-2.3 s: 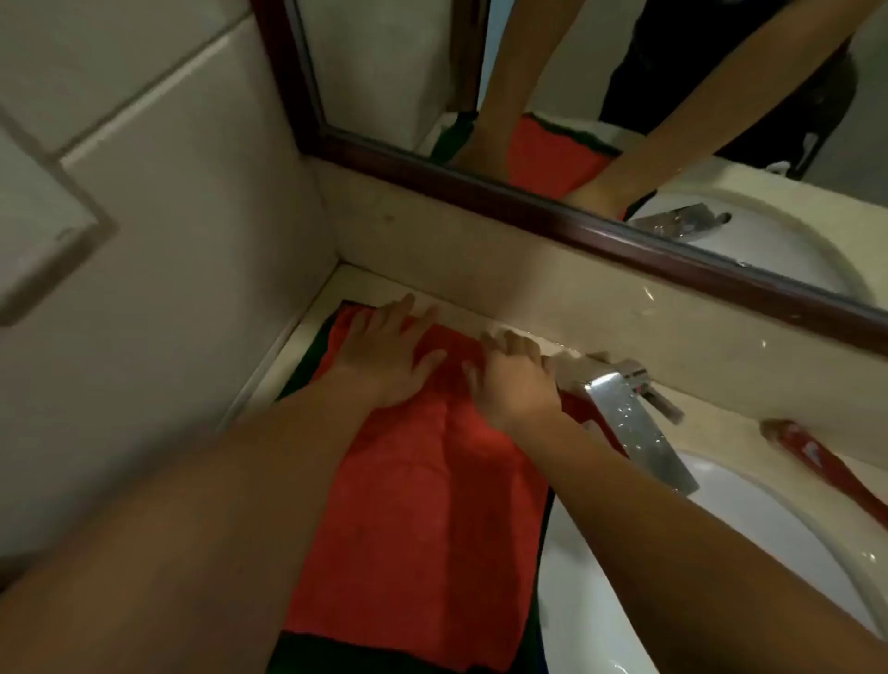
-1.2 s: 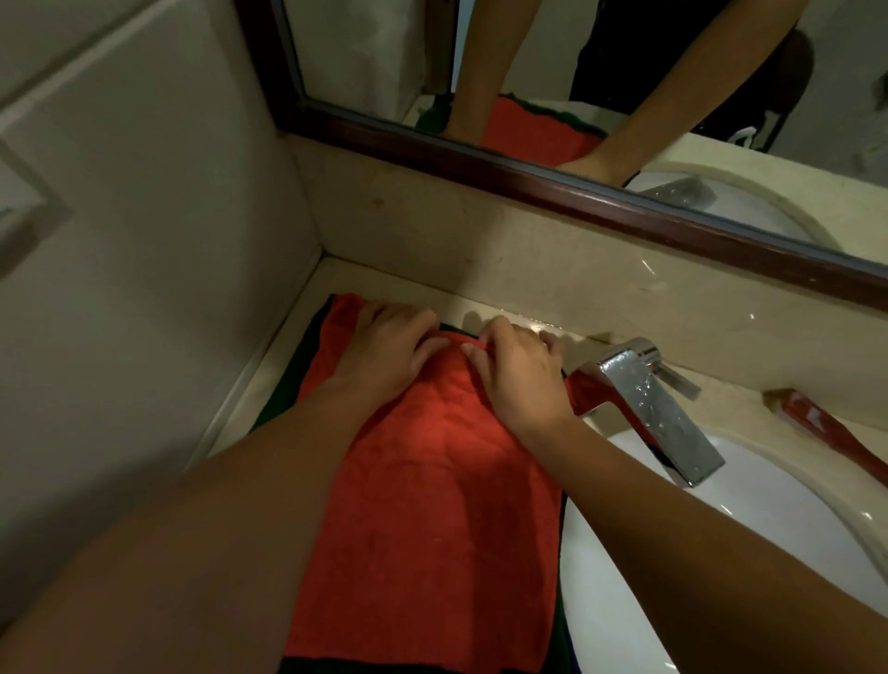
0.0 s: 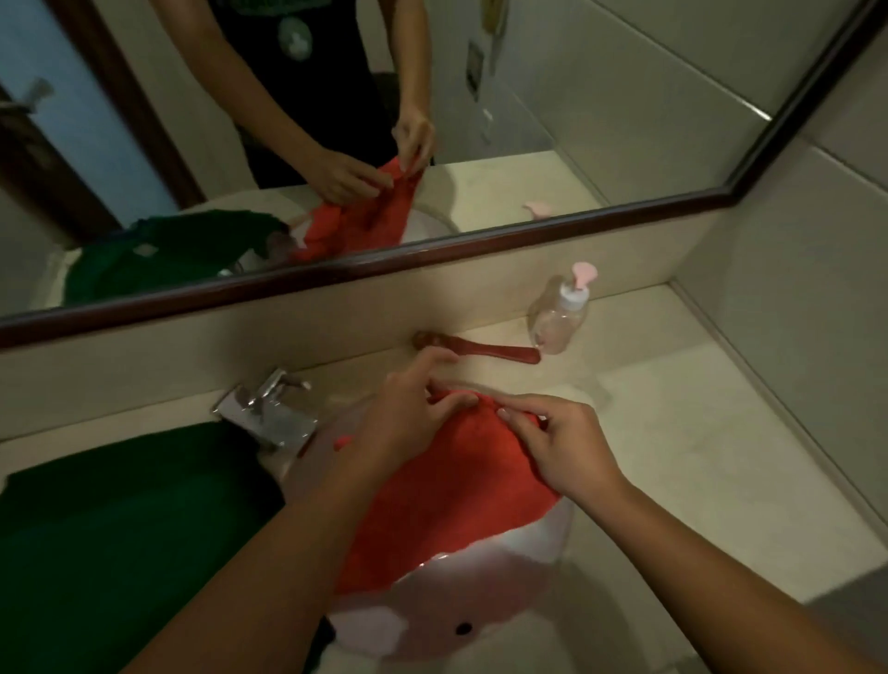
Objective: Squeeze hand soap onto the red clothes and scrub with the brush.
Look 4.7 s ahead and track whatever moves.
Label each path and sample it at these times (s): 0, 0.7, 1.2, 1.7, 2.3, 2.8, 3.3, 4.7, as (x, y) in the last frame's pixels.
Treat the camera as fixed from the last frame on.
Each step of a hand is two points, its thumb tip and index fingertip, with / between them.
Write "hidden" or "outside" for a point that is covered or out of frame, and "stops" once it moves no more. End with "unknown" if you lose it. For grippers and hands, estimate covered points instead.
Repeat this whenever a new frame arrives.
red cloth: (444, 489) (568, 371) (569, 366) (569, 368) (566, 368) (570, 365) (571, 361) (450, 508)
left hand: (479, 397)/(466, 363) (566, 288)/(544, 273) (567, 276)/(563, 273) (565, 280)/(550, 267) (561, 280)/(547, 268) (561, 276)/(550, 267) (557, 283)/(546, 274) (427, 433)/(419, 428)
right hand: (507, 413)/(493, 396) (600, 278)/(592, 262) (591, 271)/(585, 268) (588, 272)/(581, 276) (582, 272)/(578, 280) (590, 267)/(582, 265) (594, 267)/(585, 253) (465, 429)/(462, 432)

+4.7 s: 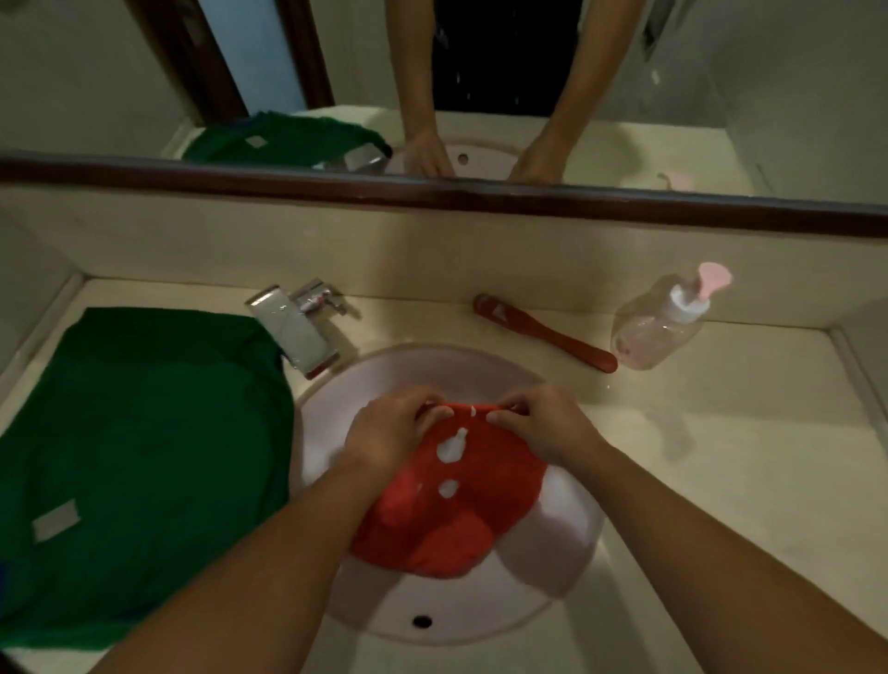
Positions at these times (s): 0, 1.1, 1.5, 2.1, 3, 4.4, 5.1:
red cloth: (447, 489) (446, 463) (444, 471) (432, 483) (424, 485) stops
red-brown scrub brush: (544, 332) (504, 347) (477, 433) (470, 430) (431, 417) (407, 422) (429, 418)
left hand: (445, 403)/(440, 394) (419, 426)/(417, 410) (429, 460)/(425, 424) (417, 456)/(406, 426) (395, 448)/(385, 413) (384, 463)/(368, 416) (389, 464)/(376, 418)
right hand: (488, 413)/(485, 415) (510, 389)/(518, 360) (485, 467)/(494, 453) (485, 455)/(492, 425) (437, 438)/(439, 414) (420, 437)/(426, 415) (424, 434)/(429, 413)

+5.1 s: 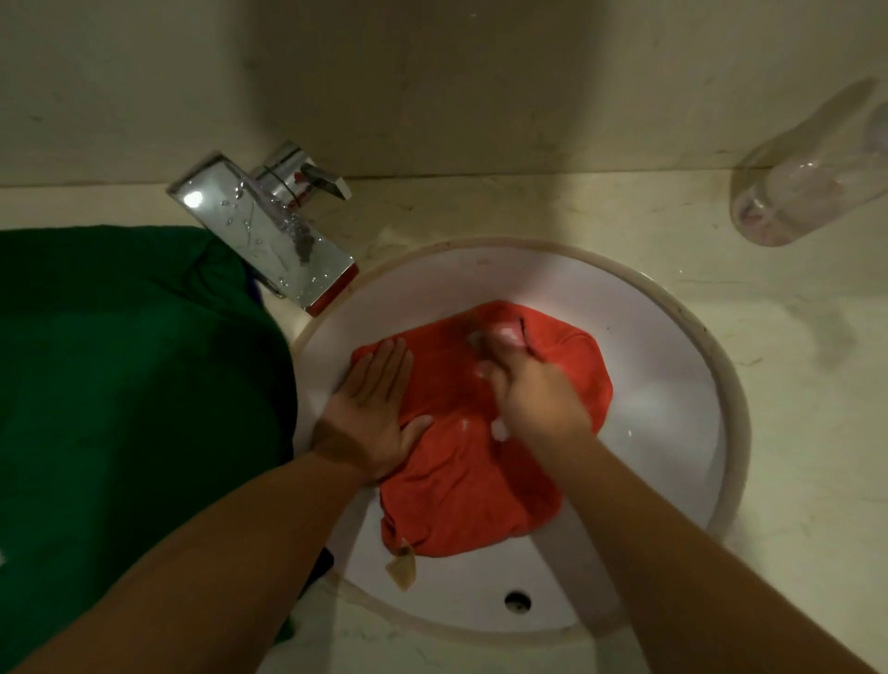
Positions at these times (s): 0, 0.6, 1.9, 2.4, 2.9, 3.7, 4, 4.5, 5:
red cloth: (472, 428) (473, 427) (474, 426) (478, 428) (481, 428) (482, 418) (469, 406) stops
red-brown scrub brush: (488, 350) (478, 353) (504, 352) (573, 343) (559, 349) (535, 396) (491, 407) (545, 366) (589, 356)
left hand: (428, 409)/(399, 352) (429, 409)/(403, 351) (430, 407)/(404, 350) (431, 409)/(403, 353) (431, 411)/(402, 355) (431, 400)/(408, 348) (411, 393)/(392, 353) stops
right hand: (473, 368)/(472, 339) (492, 364)/(495, 336) (510, 367)/(509, 340) (579, 364)/(583, 335) (572, 361)/(578, 337) (541, 414)/(546, 386) (506, 421)/(504, 388) (549, 385)/(551, 357) (597, 373)/(600, 348)

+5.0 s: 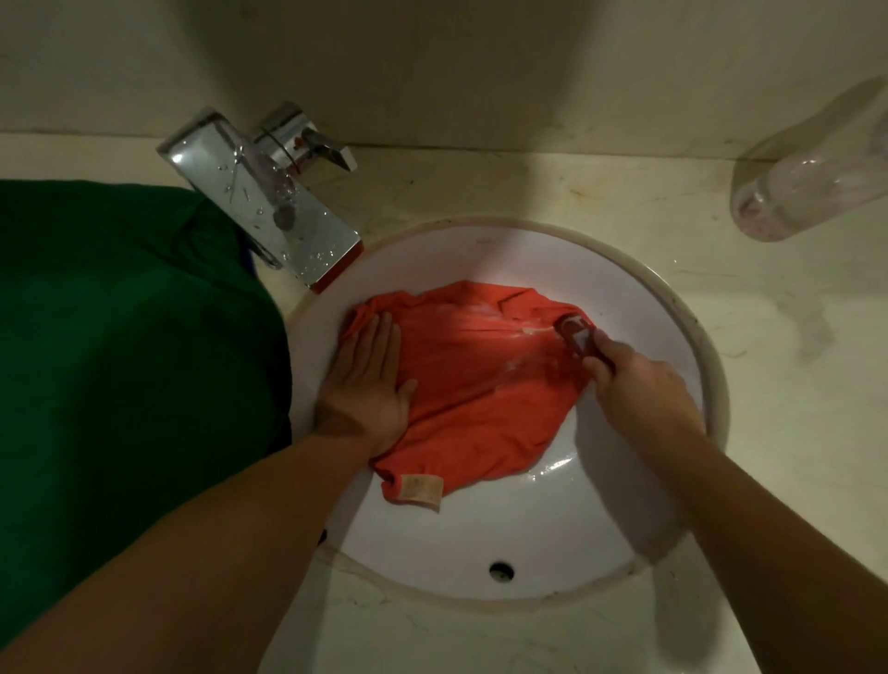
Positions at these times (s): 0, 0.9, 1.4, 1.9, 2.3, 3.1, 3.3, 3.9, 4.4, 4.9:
red cloth: (461, 386) (466, 388) (469, 390) (470, 387) (472, 390) (463, 395) (464, 397) (474, 398) (455, 373) (444, 373)
red-brown scrub brush: (581, 339) (570, 347) (555, 341) (554, 337) (561, 330) (545, 323) (484, 340) (549, 348) (535, 349) (491, 358)
left hand: (405, 372)/(380, 325) (414, 379)/(386, 331) (418, 380)/(391, 332) (422, 381)/(396, 334) (421, 381)/(398, 333) (419, 400)/(397, 364) (421, 398)/(394, 362) (457, 415)/(442, 373) (418, 386)/(403, 346) (413, 395)/(394, 351)
right hand: (588, 357)/(592, 332) (563, 362)/(569, 334) (553, 355)/(562, 331) (554, 352)/(564, 323) (574, 344)/(583, 321) (541, 337)/(538, 313) (488, 365)/(488, 333) (554, 366)/(557, 341) (538, 365)/(540, 337) (492, 382)/(490, 348)

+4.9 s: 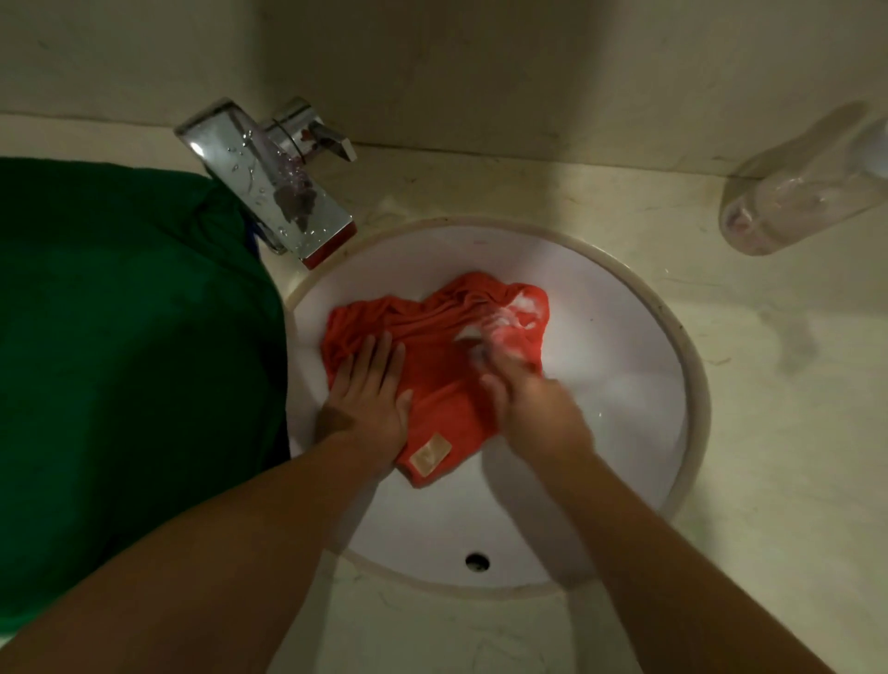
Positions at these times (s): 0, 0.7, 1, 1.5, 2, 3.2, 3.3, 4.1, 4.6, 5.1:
red-brown scrub brush: (480, 354) (510, 356) (530, 332) (536, 328) (503, 359) (469, 338) (433, 378) (430, 373) (504, 375) (530, 339)
left hand: (404, 389)/(389, 345) (440, 383)/(407, 343) (418, 388)/(399, 345) (418, 387)/(398, 344) (417, 387)/(396, 346) (414, 401)/(392, 353) (414, 402)/(393, 352) (415, 403)/(394, 357) (419, 404)/(395, 359) (431, 428)/(417, 369)
right hand: (480, 377)/(480, 346) (511, 369)/(510, 335) (538, 349)/(538, 319) (542, 344)/(544, 317) (506, 377)/(508, 352) (470, 368)/(469, 336) (469, 384)/(465, 353) (461, 383)/(456, 354) (508, 391)/(506, 363) (541, 353)/(544, 328)

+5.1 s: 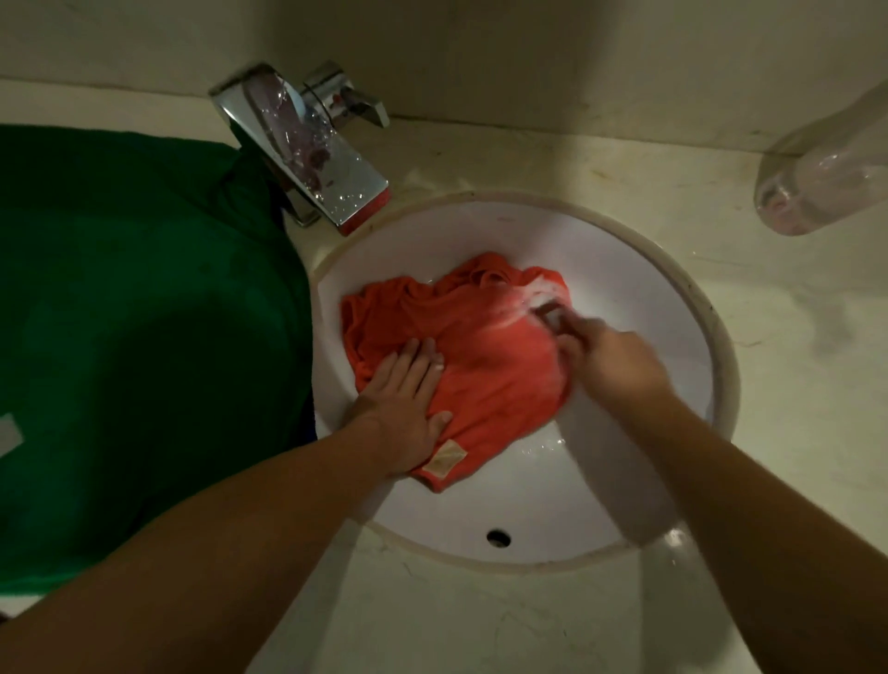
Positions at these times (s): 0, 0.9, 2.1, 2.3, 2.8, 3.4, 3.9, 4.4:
red cloth: (458, 364) (465, 368) (474, 374) (471, 374) (474, 372) (477, 375) (479, 379) (472, 374)
red-brown scrub brush: (552, 318) (539, 315) (562, 304) (480, 321) (445, 350) (578, 316) (554, 321) (523, 311)
left hand: (450, 406)/(436, 347) (418, 364)/(395, 321) (434, 387)/(413, 342) (438, 382)/(412, 324) (439, 383)/(410, 325) (441, 383)/(411, 327) (446, 376)/(413, 332) (448, 368)/(403, 321)
right hand: (564, 333)/(566, 308) (546, 333)/(549, 305) (565, 325)/(565, 299) (482, 343)/(481, 314) (481, 363)/(474, 333) (573, 336)/(577, 311) (563, 337)/(565, 311) (512, 340)/(509, 315)

